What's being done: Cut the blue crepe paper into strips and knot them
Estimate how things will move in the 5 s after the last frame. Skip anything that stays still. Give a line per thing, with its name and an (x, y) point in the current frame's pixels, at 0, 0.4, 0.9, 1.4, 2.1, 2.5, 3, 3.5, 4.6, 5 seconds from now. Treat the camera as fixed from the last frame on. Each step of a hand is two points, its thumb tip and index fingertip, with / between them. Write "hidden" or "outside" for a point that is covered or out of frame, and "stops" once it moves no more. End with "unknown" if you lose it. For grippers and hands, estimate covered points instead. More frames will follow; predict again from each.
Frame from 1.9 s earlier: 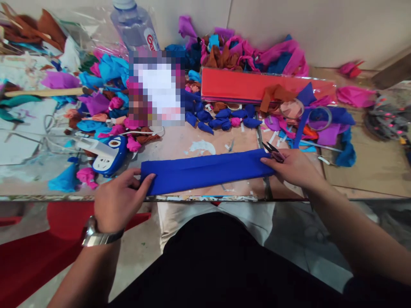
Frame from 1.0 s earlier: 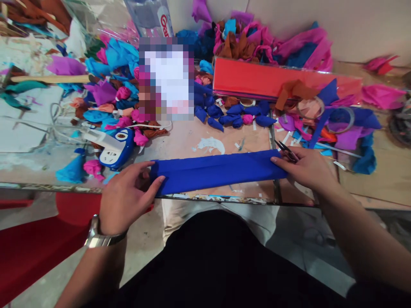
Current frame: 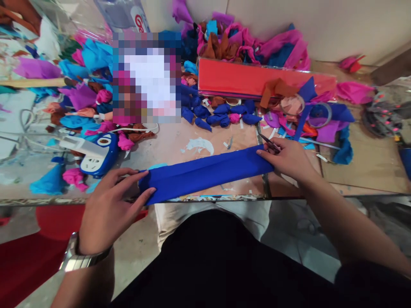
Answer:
wide folded blue crepe paper: (207, 173) (208, 172) (216, 165) (222, 161) (231, 144) (228, 142) (228, 142) (237, 146) (227, 166) (227, 167)
small dark scissors: (270, 145) (273, 142) (288, 125) (326, 105) (368, 91) (363, 101) (356, 103) (354, 105) (323, 130) (324, 134)
left hand: (153, 187)/(149, 173) (152, 186)/(149, 172) (179, 173)/(186, 155) (250, 146)/(241, 147) (165, 167)/(161, 159) (147, 158)/(137, 139) (148, 158)/(132, 133) (167, 182)/(164, 152) (177, 206)/(182, 200) (171, 206)/(176, 202)
right hand: (258, 152)/(267, 154) (260, 150)/(262, 142) (264, 135)/(265, 131) (284, 122)/(286, 118) (314, 112)/(322, 105) (317, 117)/(323, 112) (313, 118)/(317, 117) (313, 119)/(309, 116) (291, 142)/(297, 135) (293, 144)/(297, 138)

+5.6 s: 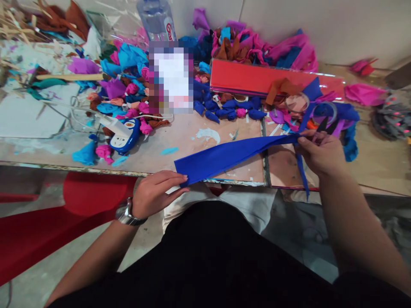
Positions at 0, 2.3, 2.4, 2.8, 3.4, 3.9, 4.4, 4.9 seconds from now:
wide folded blue crepe paper: (233, 154) (210, 144) (210, 145) (206, 149) (207, 148) (202, 145) (195, 147) (192, 146)
small dark scissors: (324, 132) (299, 132) (306, 127) (303, 129) (302, 130) (301, 130) (291, 132) (292, 130)
left hand: (186, 190)/(188, 181) (147, 152)/(147, 146) (144, 148)/(142, 143) (143, 143)/(138, 139) (145, 145)/(139, 142) (137, 139)/(128, 137) (134, 138)/(125, 139) (130, 132)/(124, 139)
right hand: (294, 140)/(299, 135) (275, 140)/(278, 138) (278, 138)/(281, 135) (277, 139)/(280, 137) (275, 140)/(279, 138) (274, 140)/(279, 138) (265, 141)/(266, 140) (263, 140)/(266, 140)

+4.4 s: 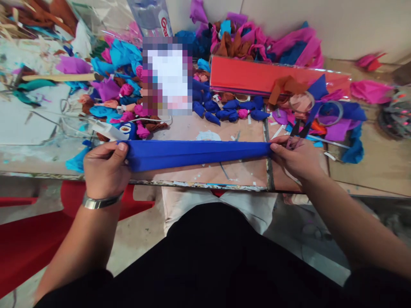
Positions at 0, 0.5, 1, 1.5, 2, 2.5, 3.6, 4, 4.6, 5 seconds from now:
wide folded blue crepe paper: (196, 152) (193, 152) (197, 152) (194, 131) (208, 146) (205, 151) stops
small dark scissors: (297, 135) (299, 134) (315, 144) (307, 123) (281, 154) (274, 158) (221, 171) (216, 167) (213, 165) (210, 160)
left hand: (130, 146)/(121, 145) (126, 139)/(120, 146) (123, 169)/(115, 161) (120, 126)/(109, 127) (150, 165)/(153, 161) (159, 181)/(160, 159) (207, 186)/(205, 156) (200, 166)/(203, 150) (190, 160)/(201, 143) (190, 161)/(202, 143)
right hand: (269, 145)/(270, 143) (268, 144)/(269, 144) (282, 145)/(285, 143) (277, 128)/(279, 128) (271, 152)/(265, 154) (271, 157)/(260, 156) (219, 169)/(205, 161) (217, 163)/(204, 153) (214, 161)/(203, 152) (213, 154)/(201, 146)

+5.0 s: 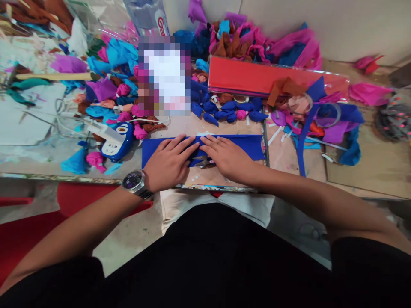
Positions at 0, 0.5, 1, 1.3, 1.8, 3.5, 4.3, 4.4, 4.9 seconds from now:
small dark scissors: (207, 162) (205, 159) (212, 155) (231, 152) (253, 148) (257, 131) (266, 123) (267, 123) (261, 128)
left hand: (188, 162)/(200, 144) (189, 162)/(198, 138) (189, 162)/(194, 136) (185, 163)/(186, 137) (165, 164)/(158, 140) (163, 157)/(160, 140) (159, 143)/(159, 139) stops
right hand: (211, 156)/(199, 147) (210, 152)/(200, 144) (217, 152)/(208, 141) (238, 150)/(228, 139) (263, 149)/(252, 136) (258, 132)/(248, 130) (260, 129)/(258, 127) (260, 129)/(258, 127) (259, 135)/(258, 135)

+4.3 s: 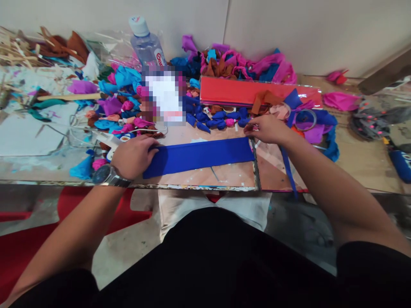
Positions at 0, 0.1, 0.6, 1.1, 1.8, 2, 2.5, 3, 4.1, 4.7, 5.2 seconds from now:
wide folded blue crepe paper: (198, 156) (198, 155) (198, 157) (199, 155) (203, 159) (203, 160) (212, 157) (205, 135) (202, 156) (201, 155) (197, 155)
small dark scissors: (252, 128) (253, 128) (248, 133) (255, 137) (257, 142) (241, 145) (257, 149) hidden (241, 176) (255, 182) (243, 183)
left hand: (158, 149)/(157, 146) (158, 149)/(158, 146) (158, 148)/(158, 146) (170, 143)/(170, 139) (232, 146)/(230, 148) (231, 146)/(230, 147) (204, 149)/(202, 149) (146, 128)/(144, 125) (172, 177)/(171, 153) (173, 184)/(171, 154) (163, 183)/(161, 154)
right hand: (247, 134)/(245, 132) (247, 134)/(246, 133) (247, 140)/(246, 140) (254, 141)/(251, 138) (252, 146)/(247, 142) (244, 146)/(240, 147) (260, 147)/(252, 150) unknown

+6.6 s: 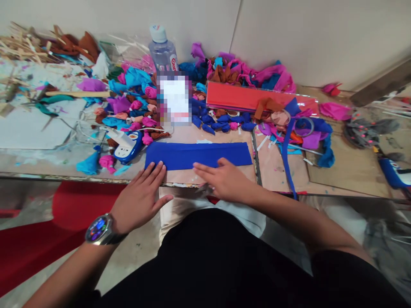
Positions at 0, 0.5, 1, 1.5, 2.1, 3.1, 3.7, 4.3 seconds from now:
wide folded blue crepe paper: (198, 156) (197, 155) (197, 155) (199, 155) (198, 159) (249, 169) (244, 124) (245, 100)
small dark scissors: (209, 187) (214, 185) (257, 169) (259, 162) (260, 157) (345, 187) (264, 155) (256, 132)
left hand: (173, 196)/(167, 167) (170, 196)/(166, 168) (160, 195)/(157, 170) (172, 191)/(170, 166) (219, 175)/(221, 156) (200, 133)/(204, 132) (258, 81)/(253, 86) (221, 114)/(220, 130)
right hand: (211, 182)/(195, 171) (218, 182)/(202, 168) (260, 166)/(247, 159) (258, 162)/(251, 156) (261, 161)/(251, 155) (321, 186)/(313, 186) (250, 156)/(253, 159) (244, 133)/(249, 134)

